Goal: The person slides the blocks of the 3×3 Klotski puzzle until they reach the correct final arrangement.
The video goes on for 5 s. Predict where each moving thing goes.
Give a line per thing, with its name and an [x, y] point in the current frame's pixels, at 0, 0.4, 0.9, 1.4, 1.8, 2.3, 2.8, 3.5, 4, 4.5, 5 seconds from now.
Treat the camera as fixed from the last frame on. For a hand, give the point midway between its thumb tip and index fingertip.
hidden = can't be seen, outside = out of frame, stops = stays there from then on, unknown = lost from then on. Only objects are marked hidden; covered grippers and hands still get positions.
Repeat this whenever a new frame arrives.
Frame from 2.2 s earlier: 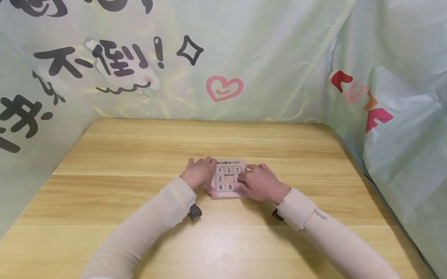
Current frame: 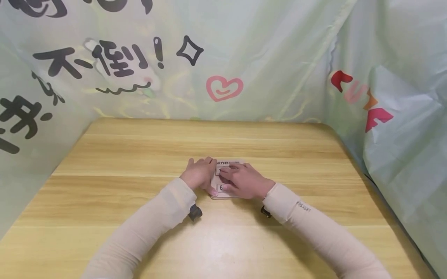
number 1 puzzle tile: [221, 170] [221, 179] [221, 179] [221, 179] [221, 179] [221, 179] [221, 179] [221, 179] [224, 179] [227, 178] [229, 178]
number 4 puzzle tile: hidden [228, 171] [220, 171] [220, 171] [220, 171] [220, 171] [220, 171] [220, 171] [220, 172] [220, 175] [220, 179]
number 7 puzzle tile: hidden hidden hidden [238, 178] [229, 179] [230, 179] [230, 179] [229, 171] [227, 171] [223, 171] [220, 173]
right hand: [225, 183] [228, 182] [230, 184] [239, 185] [238, 180] [235, 181] [236, 182] [227, 186] [225, 182] [224, 181] [230, 184]

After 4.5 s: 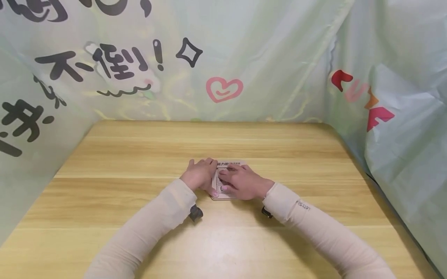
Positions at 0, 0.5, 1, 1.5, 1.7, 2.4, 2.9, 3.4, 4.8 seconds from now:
number 1 puzzle tile: [227, 179] [230, 179] [229, 171] [229, 171] [229, 171] [228, 171] [221, 171] stops
number 4 puzzle tile: [221, 176] [221, 179] [221, 179] [230, 180] stops
right hand: [225, 182] [230, 185] [234, 185] [232, 188] [231, 185] [230, 180] [234, 177] [244, 179] [235, 189]

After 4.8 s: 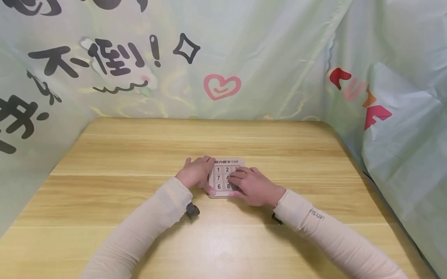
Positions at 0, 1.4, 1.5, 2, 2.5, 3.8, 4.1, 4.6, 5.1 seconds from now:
number 4 puzzle tile: [228, 177] [228, 177] [228, 177] [228, 177] [228, 177] [228, 177] [227, 178] [228, 186] [228, 186]
number 8 puzzle tile: [228, 186] [228, 186] [228, 186] [228, 186] [228, 186] [238, 186] hidden hidden hidden
right hand: [232, 187] [230, 196] [230, 195] [228, 196] [235, 198] [238, 196] [231, 190] [224, 189] [226, 194]

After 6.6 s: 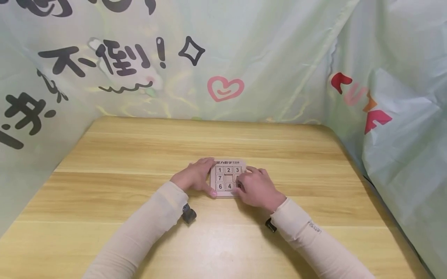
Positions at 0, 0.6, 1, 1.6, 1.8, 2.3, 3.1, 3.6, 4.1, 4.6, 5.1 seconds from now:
number 4 puzzle tile: [229, 186] [229, 186] [229, 186] [229, 186] [229, 186] [229, 186] [229, 186] [238, 187] hidden hidden hidden
number 5 puzzle tile: [237, 178] [227, 177] stops
number 6 puzzle tile: [220, 186] [220, 186] [220, 186] [220, 186] [220, 186] [220, 186] [220, 186] [220, 186] [229, 187] stops
number 7 puzzle tile: [220, 177] [220, 177] [220, 177] [220, 177] [220, 177] [220, 177] [220, 177] [220, 177] [220, 177] [220, 187] [220, 187]
number 8 puzzle tile: hidden [239, 187] [239, 186] [238, 186] [238, 187] [238, 187] [238, 178] [238, 178] [238, 178] [236, 178] [234, 178]
right hand: [237, 189] [240, 197] [239, 195] [239, 200] [239, 200] [238, 191] [238, 195] [241, 196] [229, 196] [225, 195] [230, 190]

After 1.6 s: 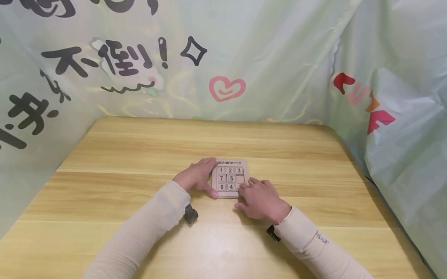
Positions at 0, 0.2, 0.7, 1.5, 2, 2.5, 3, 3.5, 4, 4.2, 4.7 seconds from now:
number 4 puzzle tile: [231, 187] [231, 187] [231, 187] [231, 187] [240, 188] hidden hidden hidden hidden [243, 186] [238, 177]
number 6 puzzle tile: [222, 187] [222, 187] [222, 187] [222, 187] [222, 187] [231, 187] stops
number 7 puzzle tile: [221, 178] [221, 178] [221, 178] [221, 178] [221, 178] [221, 178] [222, 187] stops
number 8 puzzle tile: [240, 187] [240, 187] [240, 187] [240, 178] [240, 178] [240, 178] [238, 178] [236, 178] [233, 177] stops
right hand: [241, 200] [241, 200] [239, 191] [240, 195] [243, 197] [231, 196] [227, 196] [232, 191] [236, 193] [241, 195] [235, 198]

